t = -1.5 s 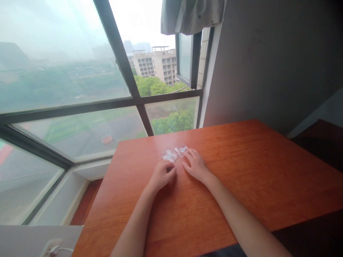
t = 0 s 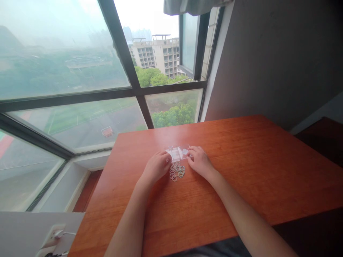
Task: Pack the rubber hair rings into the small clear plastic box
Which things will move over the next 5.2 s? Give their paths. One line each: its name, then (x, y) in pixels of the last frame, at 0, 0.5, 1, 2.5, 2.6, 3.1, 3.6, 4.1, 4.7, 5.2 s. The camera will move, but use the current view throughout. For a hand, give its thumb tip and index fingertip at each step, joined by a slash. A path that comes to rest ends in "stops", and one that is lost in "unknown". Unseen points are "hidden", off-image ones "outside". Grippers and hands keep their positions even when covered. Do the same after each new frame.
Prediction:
pink hair ring: hidden hidden hidden hidden hidden hidden (176, 169) (165, 149) (166, 151) hidden
left hand: (170, 162)/(171, 164) (169, 165)/(169, 165) (174, 171)/(174, 172) (174, 169)/(174, 172) (174, 169)/(174, 172) (174, 169)/(174, 173) (175, 169)/(175, 172) (166, 149)/(165, 150) (165, 154)/(165, 154) (167, 163)/(167, 165)
right hand: (189, 157)/(187, 158) (187, 160)/(185, 160) (184, 167)/(183, 169) (186, 166)/(183, 167) (186, 166)/(183, 167) (187, 167)/(183, 168) (188, 167)/(183, 168) (187, 166)/(183, 166) (184, 167)/(181, 167) (178, 176)/(180, 178)

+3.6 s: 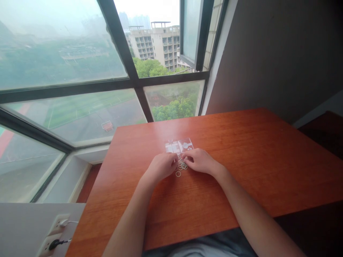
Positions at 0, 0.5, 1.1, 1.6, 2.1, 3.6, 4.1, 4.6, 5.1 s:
pink hair ring: (176, 163) (165, 142) (166, 145) hidden hidden hidden hidden hidden hidden
left hand: (175, 162)/(175, 166) (165, 143)/(164, 144) (164, 147)/(165, 148) (167, 157)/(167, 159) (167, 163)/(168, 165) (167, 161)/(168, 163) (166, 154)/(167, 155) (164, 147)/(165, 146) (161, 149)/(162, 149)
right hand: (188, 161)/(183, 161) (187, 159)/(183, 160) (184, 161)/(181, 161) (177, 170)/(180, 171) (180, 164)/(180, 165) (179, 149)/(177, 149) (180, 159)/(178, 158) (175, 166)/(177, 169) (176, 166)/(175, 168)

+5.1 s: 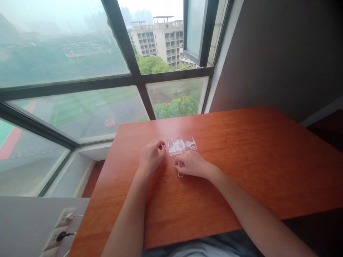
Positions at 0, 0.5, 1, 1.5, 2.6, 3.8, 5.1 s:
pastel hair ring: (175, 164) (178, 144) (175, 141) hidden hidden hidden hidden
left hand: (164, 147)/(165, 147) (169, 153)/(170, 155) (170, 154)/(170, 157) (175, 163)/(177, 165) (173, 155)/(174, 155) (171, 152)/(172, 155) (176, 158)/(177, 160)
right hand: (178, 165)/(177, 166) (180, 147)/(179, 147) (177, 143)/(176, 143) (188, 155)/(187, 157) (187, 160)/(187, 162) (182, 143)/(181, 143) (186, 149)/(184, 149)

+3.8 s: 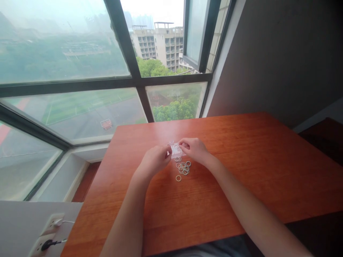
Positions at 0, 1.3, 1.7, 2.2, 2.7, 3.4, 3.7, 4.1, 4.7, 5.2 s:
pastel hair ring: hidden hidden hidden (174, 152) (172, 145) (169, 146) hidden hidden hidden hidden
left hand: (169, 155)/(170, 158) (175, 161)/(175, 164) (175, 161)/(174, 165) (174, 154)/(174, 155) (171, 146)/(172, 145) (165, 149)/(165, 148) (167, 151)/(167, 152) (172, 153)/(172, 155) stops
right hand: (181, 147)/(179, 147) (185, 153)/(182, 153) (187, 154)/(185, 155) (187, 154)/(184, 155) (187, 154)/(184, 154) (180, 164)/(177, 164) (180, 165)/(180, 166) (180, 164)/(181, 165) (180, 165)/(180, 165) (180, 150)/(180, 149)

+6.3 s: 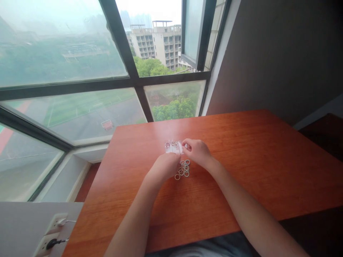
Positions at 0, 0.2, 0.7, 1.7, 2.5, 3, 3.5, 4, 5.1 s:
left hand: (176, 164)/(176, 169) (175, 159)/(175, 163) (170, 143)/(171, 140) (165, 148)/(165, 150) (168, 155)/(168, 158) (172, 161)/(173, 163) (175, 169)/(178, 170) (177, 169)/(179, 173) (167, 152)/(167, 155)
right hand: (185, 147)/(183, 147) (185, 148)/(183, 148) (183, 163)/(179, 164) (179, 152)/(179, 152) (186, 148)/(184, 146) (189, 157)/(188, 158) (192, 161)/(188, 163) (191, 161)/(189, 162) (183, 169)/(181, 170)

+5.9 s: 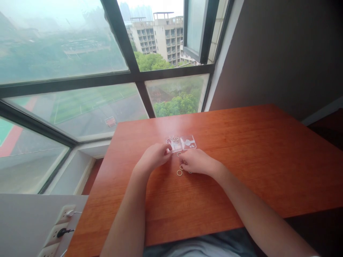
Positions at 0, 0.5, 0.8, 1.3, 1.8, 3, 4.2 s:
pale yellow hair ring: (180, 173) (180, 173) (180, 173) (180, 173) (180, 173) (169, 146) hidden
left hand: (168, 154)/(170, 155) (168, 150)/(168, 154) (168, 149)/(169, 150) (166, 152)/(166, 157) (176, 170)/(178, 172) (167, 147)/(168, 148) (172, 151)/(173, 153)
right hand: (184, 165)/(184, 165) (184, 164)/(184, 165) (185, 163)/(185, 165) (175, 146)/(174, 146) (184, 145)/(183, 144) (194, 158)/(193, 161) (193, 162)/(192, 164)

